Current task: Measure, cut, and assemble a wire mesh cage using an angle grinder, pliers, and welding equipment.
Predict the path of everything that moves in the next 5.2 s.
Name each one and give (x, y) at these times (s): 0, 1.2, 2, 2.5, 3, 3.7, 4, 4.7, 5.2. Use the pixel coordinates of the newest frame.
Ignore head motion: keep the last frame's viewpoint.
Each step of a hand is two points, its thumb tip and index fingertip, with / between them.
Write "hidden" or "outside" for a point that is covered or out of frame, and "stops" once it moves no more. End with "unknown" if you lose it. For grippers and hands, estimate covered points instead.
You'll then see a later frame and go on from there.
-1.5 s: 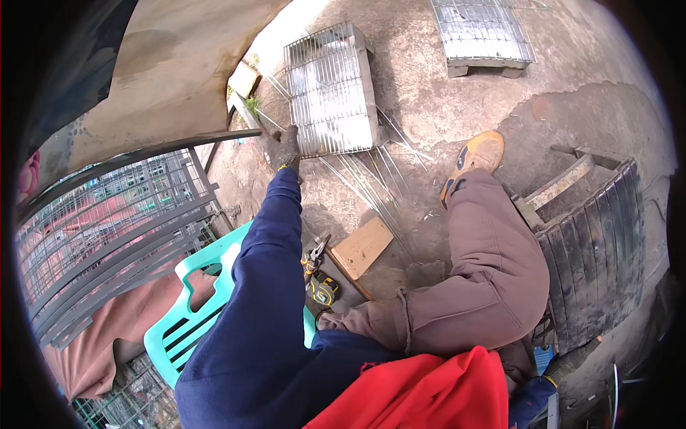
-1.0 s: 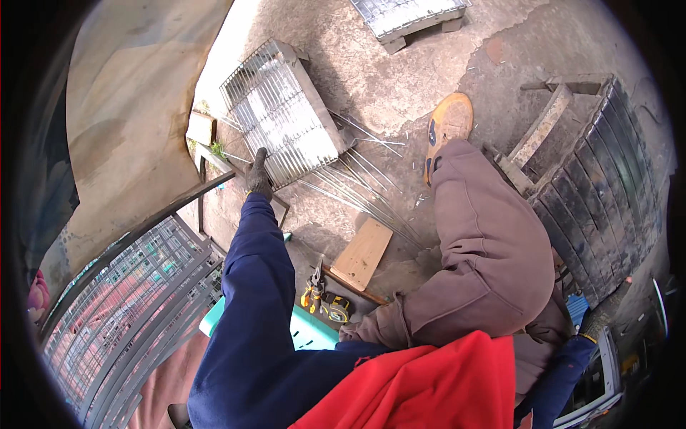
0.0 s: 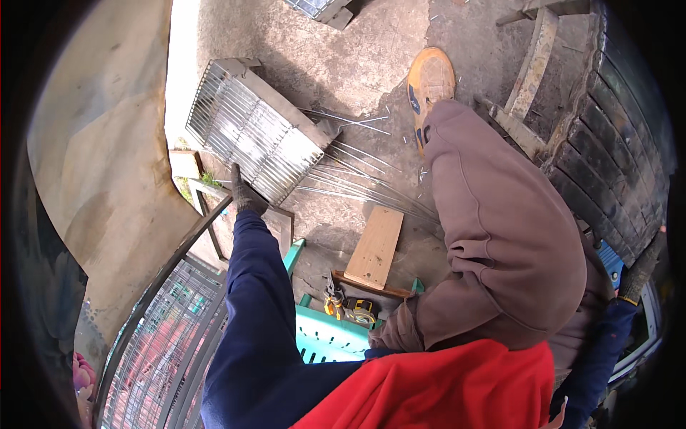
wire mesh cage with sheet-metal tray: (259, 131) (252, 41) (263, 39) (263, 36) (274, 36) (270, 71) stops
bundle of thin metal rods: hidden hidden hidden hidden hidden (316, 129) (322, 138) (336, 121) (334, 120)
left hand: (240, 161)/(254, 157) (222, 66)/(229, 55) (240, 79)/(261, 67) (246, 83)/(266, 77) (257, 63)/(279, 57) (365, 156)/(360, 158) (340, 144)/(321, 143) (351, 121)/(345, 130) (356, 120)/(352, 129)
right hand: (658, 235)/(657, 225) (663, 229)/(651, 214) (662, 230)/(645, 217) (662, 232)/(646, 218) (664, 230)/(653, 221) (661, 223)/(662, 214) (665, 227)/(662, 219) (659, 237)/(655, 228) (664, 225)/(658, 220)

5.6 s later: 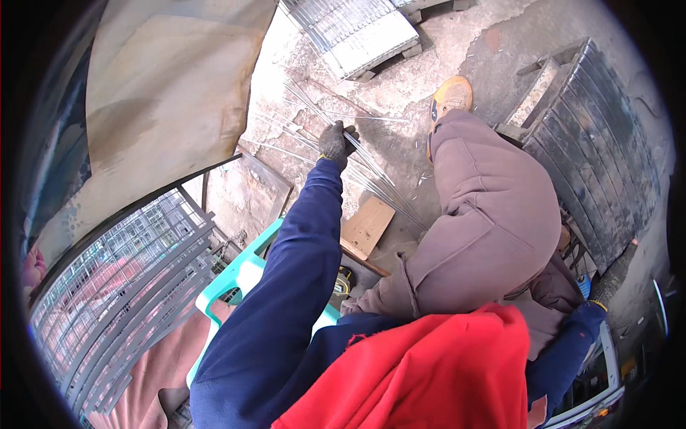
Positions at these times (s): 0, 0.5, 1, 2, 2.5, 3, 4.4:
bundle of thin metal rods: (341, 131) (310, 100) (531, 296) (518, 306) (503, 299) (511, 286) (596, 175)
left hand: (336, 124)/(340, 124) (287, 104)/(301, 92) (544, 343)/(568, 324) (499, 294)/(516, 300) (471, 265)/(490, 275) (453, 288)/(489, 288) (559, 205)/(591, 158)
right hand: (614, 243)/(629, 237) (634, 229)/(636, 231) (566, 397)/(597, 352) (515, 355)/(556, 329) (555, 379)/(565, 357) unknown

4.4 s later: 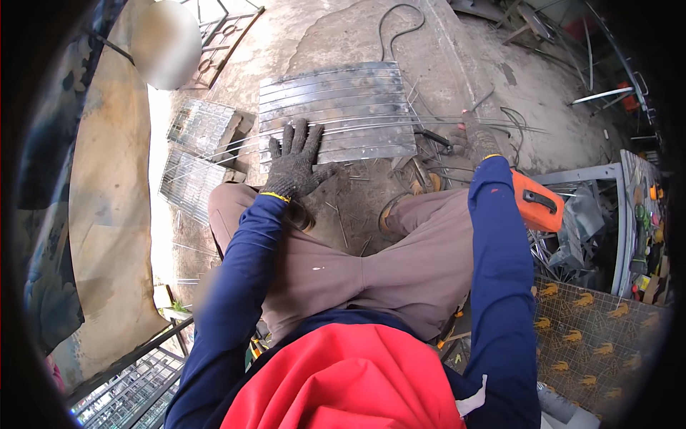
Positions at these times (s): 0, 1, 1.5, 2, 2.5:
bundle of thin metal rods: (348, 124) (326, 126) (325, 133) (327, 139) (330, 142)
left hand: (334, 168)/(317, 126) (306, 147)/(293, 120) (260, 145)/(259, 136) (261, 151)/(258, 146) (251, 159)/(249, 152)
right hand: (461, 111)/(458, 125) (410, 126)/(413, 102) (434, 132)/(435, 119) (437, 137)/(438, 129) (435, 134)/(437, 129)

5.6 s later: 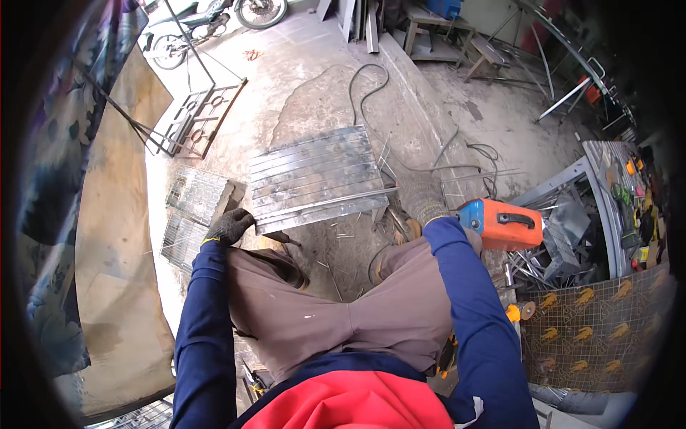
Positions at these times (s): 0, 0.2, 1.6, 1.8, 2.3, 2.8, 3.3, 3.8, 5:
bundle of thin metal rods: (327, 202) (328, 199) (323, 186) (324, 202) (328, 177) (329, 188) (337, 190) (342, 176) (341, 195)
left hand: (252, 219)/(249, 221) (253, 225)/(246, 223) (245, 210)/(243, 204) (246, 226)/(242, 218) (234, 207)/(228, 206) (235, 209)/(230, 207) (238, 217)/(237, 215) (226, 207)/(225, 198) (244, 220)/(242, 215)
right hand: (404, 189)/(402, 182) (400, 185)/(398, 176) (407, 184)/(405, 179) (408, 191)/(406, 179) (398, 174)/(395, 162) (399, 184)/(397, 175) (399, 182)/(397, 173) (402, 181)/(399, 167) (401, 187)/(401, 176)

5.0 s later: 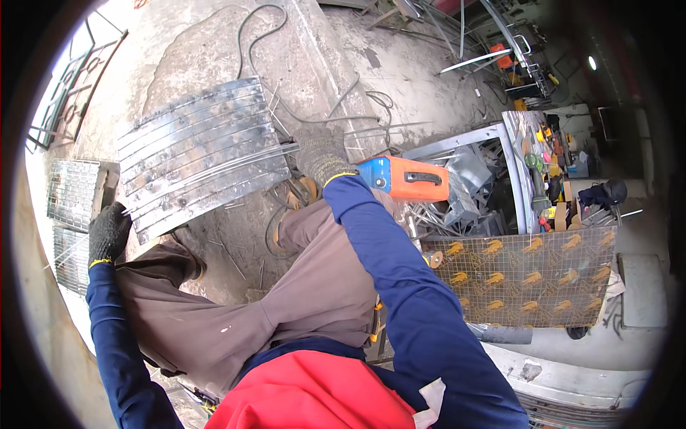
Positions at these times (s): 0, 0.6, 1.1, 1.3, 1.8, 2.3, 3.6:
bundle of thin metal rods: (230, 165) (227, 153) (230, 158) (228, 152) (224, 156) (225, 154) (223, 150)
left hand: (124, 217)/(120, 211) (119, 205)/(117, 197) (119, 209)/(114, 196) (115, 204)/(110, 181) (120, 209)/(114, 195) (124, 221)/(114, 180) (122, 190)/(112, 185)
right hand: (302, 149)/(301, 135) (301, 141)/(299, 126) (294, 148)/(295, 126) (293, 150)/(295, 121) (292, 146)/(295, 125) (291, 150)/(292, 120) (288, 142)/(288, 127)

